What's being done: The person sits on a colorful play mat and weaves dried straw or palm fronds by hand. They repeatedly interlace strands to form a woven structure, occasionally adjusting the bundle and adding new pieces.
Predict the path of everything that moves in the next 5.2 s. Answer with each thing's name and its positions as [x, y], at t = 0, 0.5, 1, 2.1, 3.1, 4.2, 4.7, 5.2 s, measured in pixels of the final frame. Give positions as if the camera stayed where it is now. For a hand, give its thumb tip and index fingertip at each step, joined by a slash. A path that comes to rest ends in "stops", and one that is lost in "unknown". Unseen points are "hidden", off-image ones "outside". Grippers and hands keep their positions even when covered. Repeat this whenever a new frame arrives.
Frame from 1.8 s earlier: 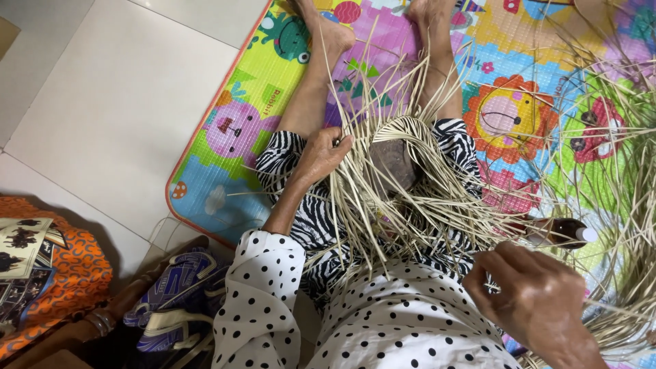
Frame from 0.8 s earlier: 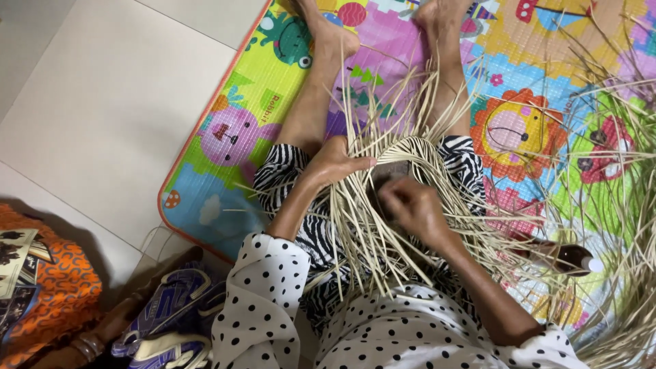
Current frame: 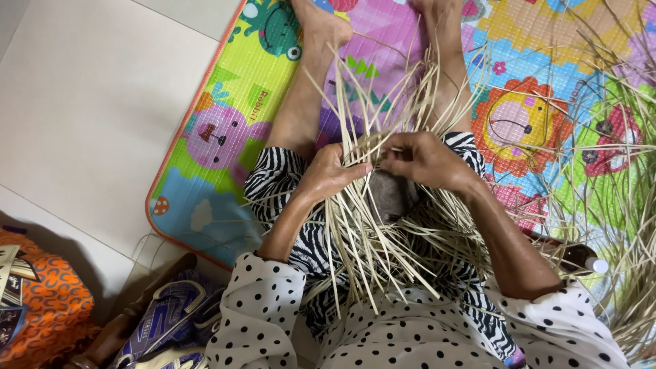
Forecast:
partly woven straw basket: [393, 188] [389, 188] [390, 190] [387, 190] [390, 190] [395, 192] [395, 188] [408, 191]
left hand: [364, 175]/[361, 171] [362, 173]/[361, 164] [367, 162]/[362, 161] [361, 167]/[357, 161] [377, 159]/[358, 163] [376, 160]/[369, 163] [373, 160]/[361, 162] [370, 155]/[358, 162]
right hand: [386, 169]/[380, 160] [368, 141]/[368, 134] [373, 159]/[375, 154] [367, 146]/[369, 140] [367, 166]/[366, 159] [359, 181]/[349, 177] [392, 185]/[392, 187] [304, 208]/[302, 206]

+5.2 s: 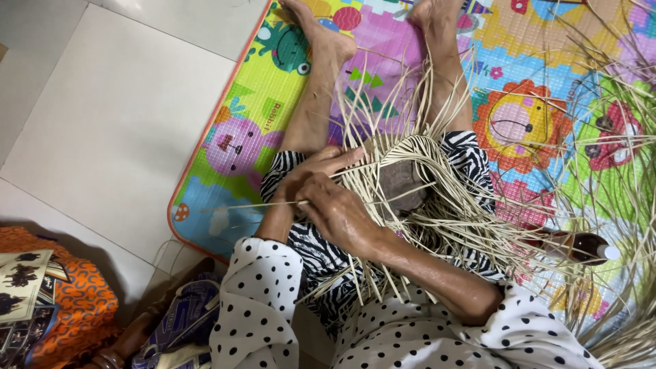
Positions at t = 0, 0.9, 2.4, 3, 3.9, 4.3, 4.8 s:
partly woven straw basket: [401, 186] [385, 183] stops
left hand: [363, 153]/[354, 161] [335, 160]/[338, 158] [337, 165]/[338, 151] [335, 161]/[336, 146] [340, 157]/[341, 151] stops
right hand: [303, 203]/[302, 202] [351, 160]/[351, 154] [344, 165]/[344, 160] [342, 177]/[341, 171] [342, 173]/[344, 171] [345, 147]/[345, 145] [346, 163]/[350, 160]

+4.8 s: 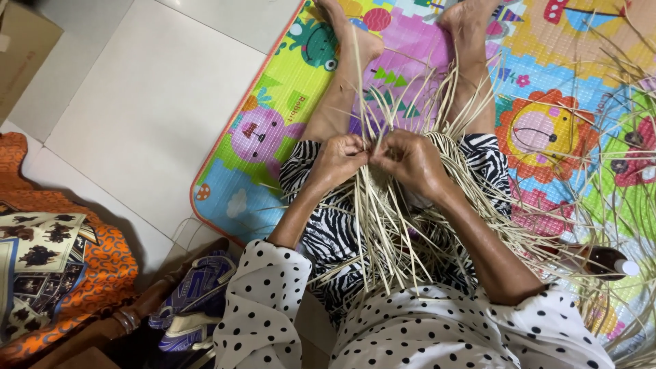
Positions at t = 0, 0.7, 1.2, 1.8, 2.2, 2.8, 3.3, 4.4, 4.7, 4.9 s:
left hand: [371, 154]/[370, 151] [369, 154]/[369, 155] [375, 156]/[371, 158] [373, 151]/[373, 149] [373, 153]/[370, 152] [378, 156]/[370, 169] [375, 152]/[374, 154] [380, 154]/[378, 155] [376, 156]/[379, 151] [378, 157]/[382, 150]
right hand: [372, 161]/[377, 158] [386, 158]/[387, 152] [373, 144]/[375, 143] [382, 172]/[385, 151] [373, 156]/[377, 148] [375, 136]/[373, 133] [374, 165]/[380, 160] [382, 185]/[381, 169] [389, 170]/[384, 159] [382, 168]/[380, 161]

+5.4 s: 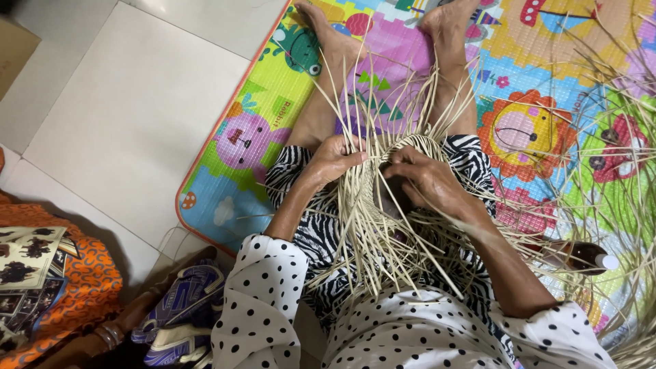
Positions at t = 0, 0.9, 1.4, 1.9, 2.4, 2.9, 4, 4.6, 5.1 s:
left hand: [366, 155]/[367, 146] [366, 155]/[368, 151] [363, 152]/[359, 159] [379, 155]/[365, 166] [387, 148]/[353, 164] [381, 151]/[350, 161] [383, 158]/[351, 166] [386, 153]/[349, 167] [374, 157]/[369, 154]
right hand: [403, 180]/[388, 176] [375, 172]/[378, 162] [372, 174]/[372, 168] [376, 123]/[381, 119] [371, 162]/[376, 150] [370, 161]/[375, 150] [385, 171]/[383, 170] [373, 146]/[380, 141] [389, 182]/[384, 162]

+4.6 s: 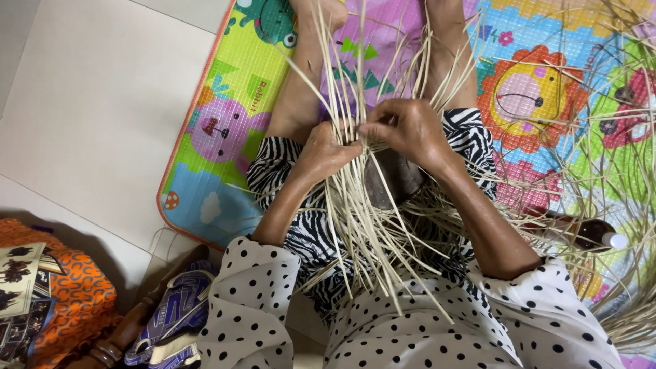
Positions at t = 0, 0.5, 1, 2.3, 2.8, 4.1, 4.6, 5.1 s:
left hand: [378, 139]/[337, 158] [365, 142]/[360, 137] [378, 138]/[360, 154] [370, 141]/[368, 136] [364, 140]/[358, 136] [368, 144]/[357, 139] [371, 142]/[354, 141] [372, 145]/[360, 142]
right hand: [363, 131]/[371, 124] [383, 170]/[377, 148] [357, 130]/[361, 126] [414, 137]/[415, 135] [414, 134]/[405, 134] [400, 146]/[396, 141] [392, 144]/[391, 146] [389, 162]/[393, 157]

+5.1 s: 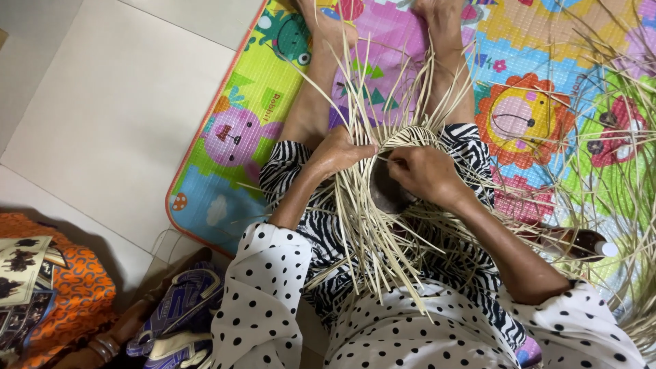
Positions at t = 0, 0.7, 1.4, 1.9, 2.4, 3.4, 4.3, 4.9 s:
partly woven straw basket: [396, 178] [394, 181] [388, 177] [397, 174] [387, 172] stops
left hand: [373, 153]/[362, 151] [376, 156]/[357, 155] [379, 144]/[358, 156] [352, 157]/[347, 156] [339, 146]/[344, 146] [340, 146]/[338, 151] [340, 144]/[336, 150] [331, 141]/[337, 143]
right hand: [389, 168]/[392, 164] [421, 85]/[400, 100] [373, 154]/[370, 151] [298, 189]/[295, 186] [370, 127]/[374, 107] [366, 185]/[366, 145] [351, 143]/[355, 132] [336, 140]/[339, 130]

